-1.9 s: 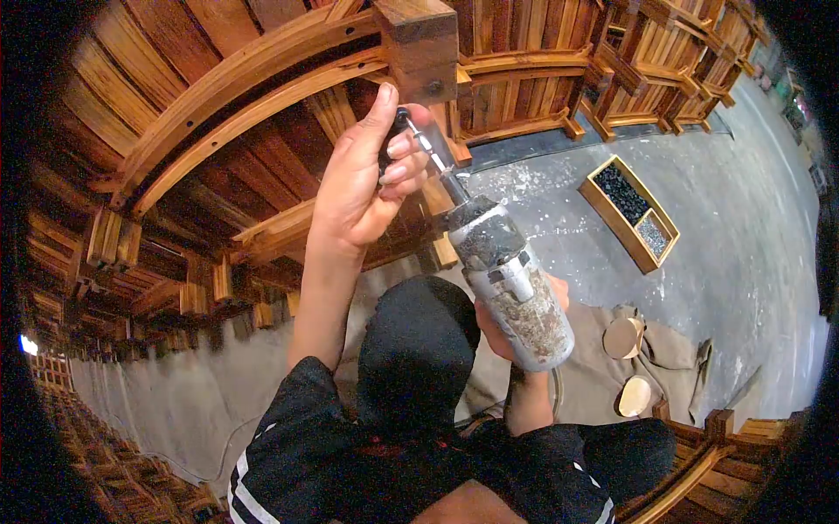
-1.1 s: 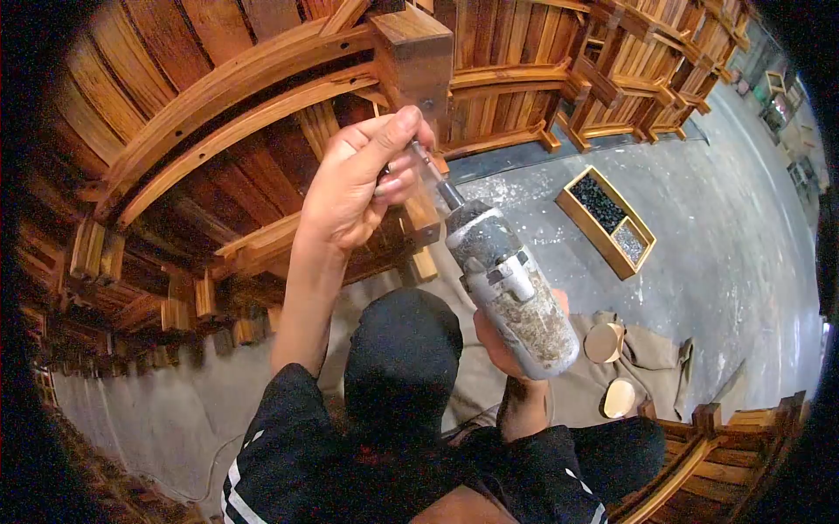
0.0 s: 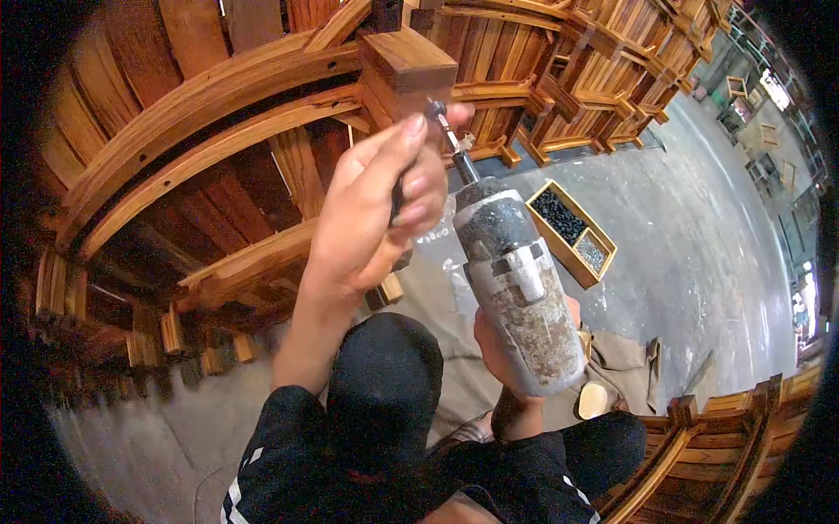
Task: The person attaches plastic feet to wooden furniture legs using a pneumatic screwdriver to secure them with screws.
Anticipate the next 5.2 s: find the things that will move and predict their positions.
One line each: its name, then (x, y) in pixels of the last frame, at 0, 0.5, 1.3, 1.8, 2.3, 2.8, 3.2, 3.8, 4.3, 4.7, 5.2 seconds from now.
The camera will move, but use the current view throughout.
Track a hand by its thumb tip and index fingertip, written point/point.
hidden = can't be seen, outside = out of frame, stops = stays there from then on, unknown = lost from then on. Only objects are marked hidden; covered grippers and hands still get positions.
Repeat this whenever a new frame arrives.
silver pneumatic screwdriver: (516, 278) (557, 284) (538, 263) (540, 262) (507, 305) (491, 305) (484, 286) (495, 284) (493, 284) (479, 292) (479, 294)
handful of black plastic feet: (397, 196) (328, 305) (334, 336) (328, 342) (314, 292) (358, 246) (372, 252) (322, 361) (314, 271) (329, 219) (335, 218)
left hand: (410, 117)/(459, 120) (328, 277)/(343, 264) (335, 309)/(349, 303) (328, 318)/(340, 315) (305, 220)/(328, 237) (358, 160)/(385, 185) (374, 168)/(409, 174) (315, 334)/(331, 332) (305, 234)/(337, 235) (330, 150)/(377, 151) (330, 146)/(369, 168)
right hand: (485, 298)/(512, 267) (571, 304)/(555, 265) (512, 302)/(527, 261) (491, 306)/(511, 266) (491, 323)/(501, 312) (474, 332)/(483, 314) (457, 320)/(464, 299) (466, 316)/(465, 274) (459, 314)/(468, 287) (500, 307)/(476, 261) (458, 340)/(476, 287)

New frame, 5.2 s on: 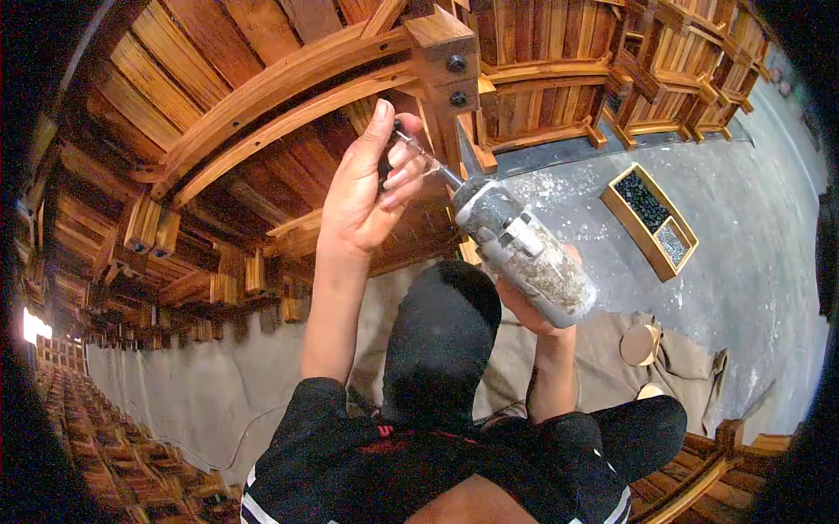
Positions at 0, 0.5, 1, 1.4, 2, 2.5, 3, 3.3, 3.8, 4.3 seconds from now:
silver pneumatic screwdriver: (522, 246) (557, 215) outside (689, 62) (664, 256) (665, 244) (702, 290) (710, 288) (720, 251) (663, 168)
handful of black plastic feet: (385, 164) (389, 123) outside outside (598, 138) (682, 188) (718, 217) (748, 223) (735, 187) (641, 131)
black plastic foot: (396, 127) outside hidden hidden hidden hidden hidden hidden (739, 191) (646, 128)
left hand: (380, 108)/(414, 124) (417, 39)/(451, 65) unknown
right hand: (499, 290)/(519, 239) (526, 256)/(534, 227) (598, 36)/outside (619, 129)/(639, 81) (604, 284)/(622, 247) (628, 249)/(635, 238) (664, 287)/(670, 282) (695, 294)/(703, 295) (716, 265)/(733, 255) (679, 199)/(680, 176)

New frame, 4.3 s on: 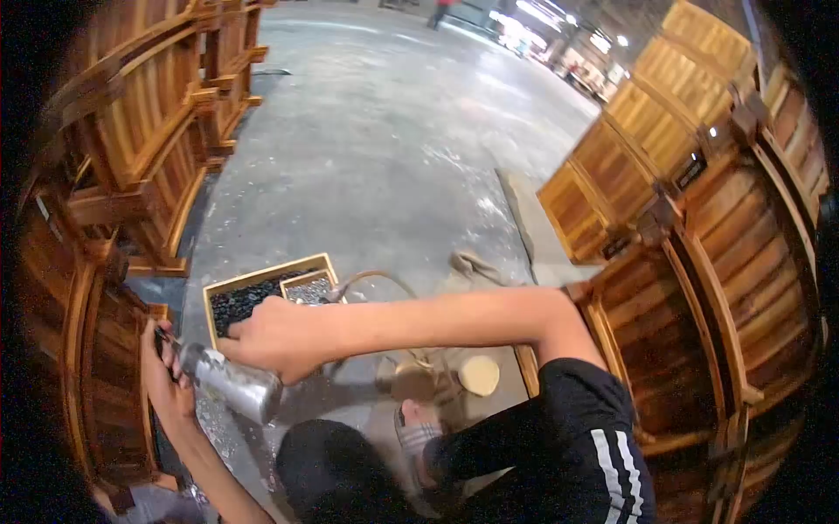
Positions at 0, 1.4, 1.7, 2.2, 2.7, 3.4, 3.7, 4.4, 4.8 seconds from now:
silver pneumatic screwdriver: (228, 380) (285, 358) (258, 401) (252, 480) (235, 488) (224, 489) stops
black plastic foot: (161, 333) (233, 330) (216, 377) (200, 438) (194, 481) (186, 481) stops
left hand: (147, 323)/(162, 328) (221, 319)/(239, 325) (195, 382)/(210, 380) (206, 483)/(210, 478) (191, 484)/(193, 475) (184, 484)/(185, 475) stops
right hand: (282, 370)/(247, 348) (305, 343)/(297, 334) (277, 385)/(267, 382) (256, 465)/(246, 466) (240, 470)/(231, 471) (231, 473)/(220, 475) (227, 476)/(220, 475) (232, 473)/(219, 475) (233, 473)/(220, 475)

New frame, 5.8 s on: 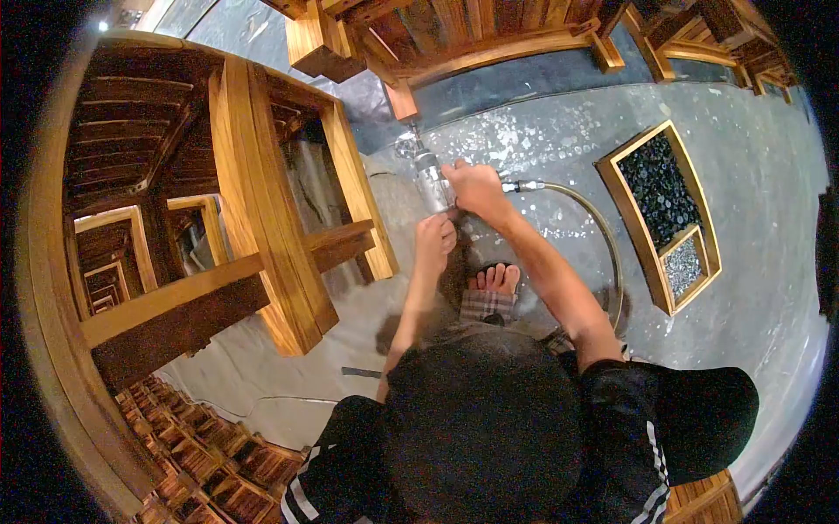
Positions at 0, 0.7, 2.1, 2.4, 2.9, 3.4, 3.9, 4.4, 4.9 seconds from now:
silver pneumatic screwdriver: (433, 181) (432, 177) (431, 178) (431, 177) (437, 188) (452, 208) (455, 207) (461, 204) (445, 191)
handful of black plastic feet: hidden hidden hidden hidden (422, 257) (421, 234) (427, 227) (414, 216) (391, 170)
left hand: (445, 212)/(441, 225) (443, 209)/(453, 210) (441, 209)/(452, 206) (442, 210)/(452, 206) (422, 244)/(439, 236) (418, 213)/(435, 208) (430, 208)/(440, 192) (407, 188)/(415, 191) (381, 143)/(390, 138)
right hand: (458, 184)/(453, 175) (454, 180)/(452, 171) (447, 180)/(452, 170) (447, 178)/(451, 169) (460, 185)/(457, 178) (477, 216)/(469, 200) (476, 211)/(472, 202) (484, 217)/(481, 203) (481, 217)/(468, 187)

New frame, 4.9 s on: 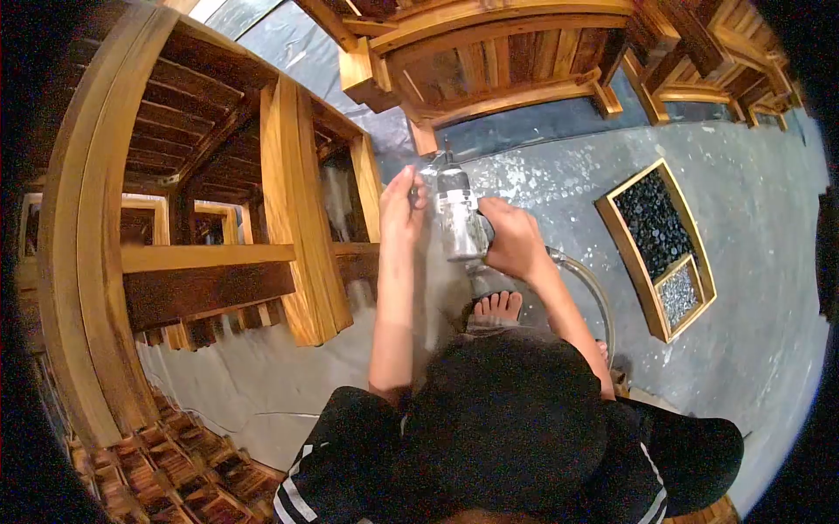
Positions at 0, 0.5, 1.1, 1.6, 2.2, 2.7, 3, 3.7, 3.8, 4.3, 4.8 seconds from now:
silver pneumatic screwdriver: (460, 214) (449, 218) (443, 233) (446, 235) (443, 234) (453, 236) (452, 236) (450, 239) stops
handful of black plastic feet: (413, 195) (402, 188) (404, 171) (401, 175) (396, 182) (406, 176) (402, 172) stops
left hand: (407, 170)/(415, 168) (395, 162)/(406, 158) (398, 131)/(410, 147) (398, 132)/(410, 153) (396, 161)/(410, 152) (407, 150)/(415, 151) (400, 143)/(412, 148) (397, 140)/(413, 142) (395, 141)/(410, 144) (401, 133)/(414, 151) (395, 135)/(409, 153)
right hand: (490, 238)/(480, 211) (471, 258)/(473, 223) (475, 272)/(474, 234) (463, 264)/(469, 231) (463, 257)/(460, 219) (479, 259)/(471, 220) (482, 261)/(471, 219) (480, 261)/(467, 221) (479, 263)/(467, 223) (477, 262)/(465, 227) (472, 259)/(461, 226)

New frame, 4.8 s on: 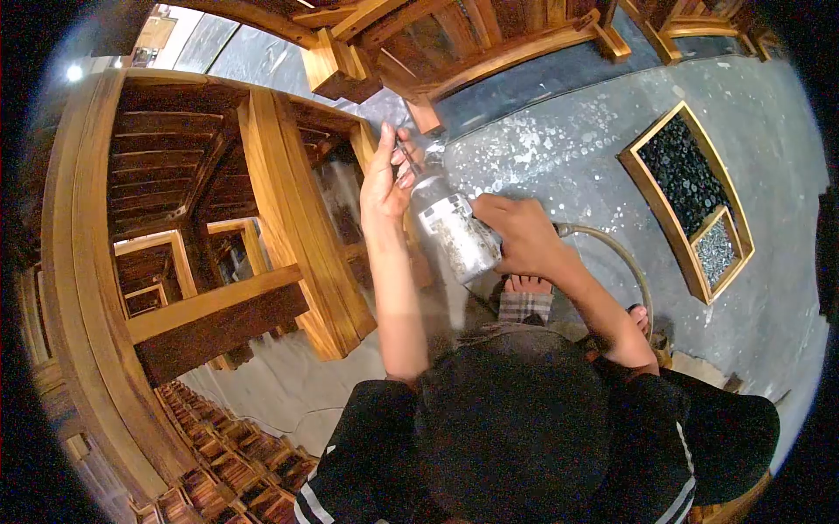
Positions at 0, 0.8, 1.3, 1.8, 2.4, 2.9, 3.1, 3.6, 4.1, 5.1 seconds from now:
silver pneumatic screwdriver: (455, 228) (413, 185) (410, 184) (410, 184) (411, 184) (405, 183) (403, 183) (402, 180) stops
handful of black plastic feet: (396, 168) (366, 126) (361, 124) (360, 125) (419, 203) (457, 255) stops
black plastic foot: (397, 138) (370, 103) (367, 100) (365, 100) stops
left hand: (382, 124)/(401, 139) (357, 103)/(381, 95) (356, 101)/(380, 93) (355, 101)/(380, 97) (363, 118)/(382, 108) (452, 232)/(461, 237) (459, 235)/(466, 240) (462, 236)/(469, 235) (462, 236)/(468, 239) (453, 232)/(465, 237)
right hand: (489, 244)/(472, 210) (455, 201)/(435, 170) (443, 198)/(432, 165) (440, 201)/(432, 165) (439, 201)/(430, 166) (447, 194)/(432, 174) (441, 194)/(429, 173) (443, 193)/(425, 166) (429, 199)/(424, 167) (428, 201)/(425, 168)

